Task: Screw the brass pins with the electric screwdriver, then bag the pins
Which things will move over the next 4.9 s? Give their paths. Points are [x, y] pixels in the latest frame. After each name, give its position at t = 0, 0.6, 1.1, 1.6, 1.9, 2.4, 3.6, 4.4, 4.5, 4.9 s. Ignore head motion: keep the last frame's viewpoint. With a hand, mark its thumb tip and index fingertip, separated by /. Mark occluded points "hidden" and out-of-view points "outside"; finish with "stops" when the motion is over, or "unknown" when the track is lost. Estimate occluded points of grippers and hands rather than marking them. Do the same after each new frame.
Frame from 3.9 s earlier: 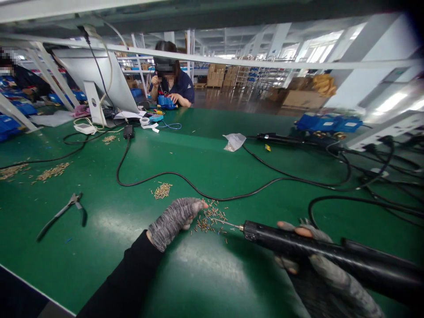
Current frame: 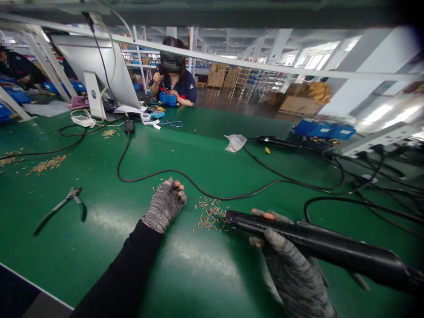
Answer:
black electric screwdriver: [315, 243] [321, 242] [323, 243] [333, 240] [337, 241] [321, 239] [339, 242] [339, 240] [336, 240] [348, 242]
left hand: [172, 181]/[175, 184] [202, 199]/[203, 195] [210, 209]/[210, 207] [192, 189]/[195, 193] [178, 186]/[180, 185] [177, 182]/[181, 185] [192, 190]/[194, 191] [188, 186]/[189, 188] [188, 186]/[189, 188] [200, 193]/[201, 195]
right hand: [281, 239]/[268, 221] [282, 236]/[285, 217] [291, 238]/[293, 220] [305, 233]/[300, 219] [299, 228]/[296, 212] [274, 229]/[276, 212] [294, 230]/[295, 212] [286, 227]/[283, 213] [286, 226]/[283, 212] [300, 230]/[299, 216]

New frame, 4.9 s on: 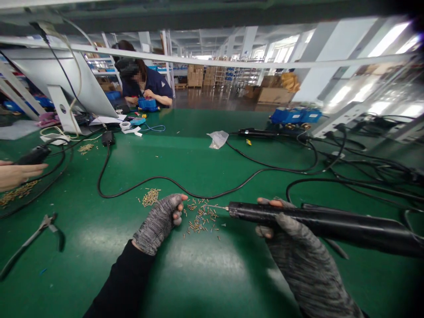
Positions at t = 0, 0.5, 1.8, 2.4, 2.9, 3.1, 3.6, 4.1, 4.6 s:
black electric screwdriver: [317, 223] [313, 225] [306, 222] [301, 221] [309, 221] stops
left hand: [183, 198]/[186, 199] [201, 217]/[200, 206] [161, 191]/[168, 191] [160, 190]/[166, 189] [173, 192]/[178, 195] [192, 206]/[192, 201] [198, 208]/[196, 211] [179, 196]/[178, 196] [176, 193]/[178, 197]
right hand: [277, 218]/[276, 204] [276, 222]/[273, 208] [274, 224]/[271, 207] [261, 221]/[260, 204] [274, 219]/[272, 205] [279, 223]/[275, 207] [278, 219]/[276, 206] [268, 218]/[267, 207] [270, 218]/[268, 204]

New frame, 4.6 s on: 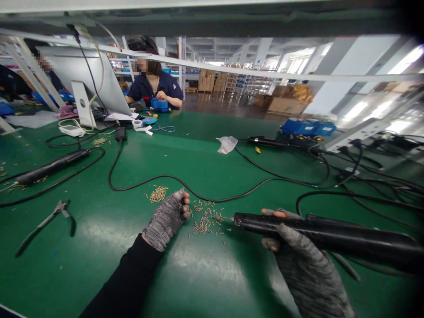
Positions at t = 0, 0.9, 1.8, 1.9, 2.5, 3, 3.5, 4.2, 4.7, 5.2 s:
black electric screwdriver: [323, 235] [328, 238] [328, 235] [327, 236] [334, 235] [329, 237] [334, 238] [332, 241] [321, 239] [336, 241]
handful of brass pins: hidden [185, 214] [178, 206] [179, 206] [181, 208] hidden hidden [197, 220] [199, 221] [188, 214]
left hand: [186, 192]/[187, 197] [191, 200]/[191, 204] [178, 190]/[184, 195] [178, 189]/[185, 195] [186, 192]/[189, 197] [204, 211]/[210, 210] [209, 219]/[213, 220] [202, 203]/[207, 216] [205, 209]/[207, 215] [191, 197]/[194, 204]
right hand: [281, 226]/[278, 213] [303, 231]/[295, 218] [280, 226]/[277, 213] [278, 226]/[277, 212] [295, 227]/[294, 216] [306, 232]/[299, 223] [308, 230]/[301, 220] [306, 231]/[300, 222] [298, 234]/[289, 221] [308, 236]/[302, 222]

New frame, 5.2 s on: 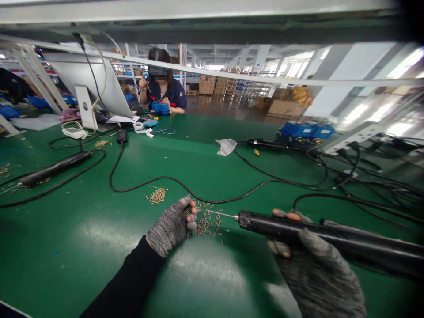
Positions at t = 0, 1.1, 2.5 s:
handful of brass pins: [187, 215] [182, 210] [196, 221]
left hand: [190, 198]/[192, 205] [181, 194]/[184, 200] [202, 207]/[208, 214]
right hand: [301, 236]/[297, 222] [287, 224]/[287, 215] [296, 233]/[292, 222]

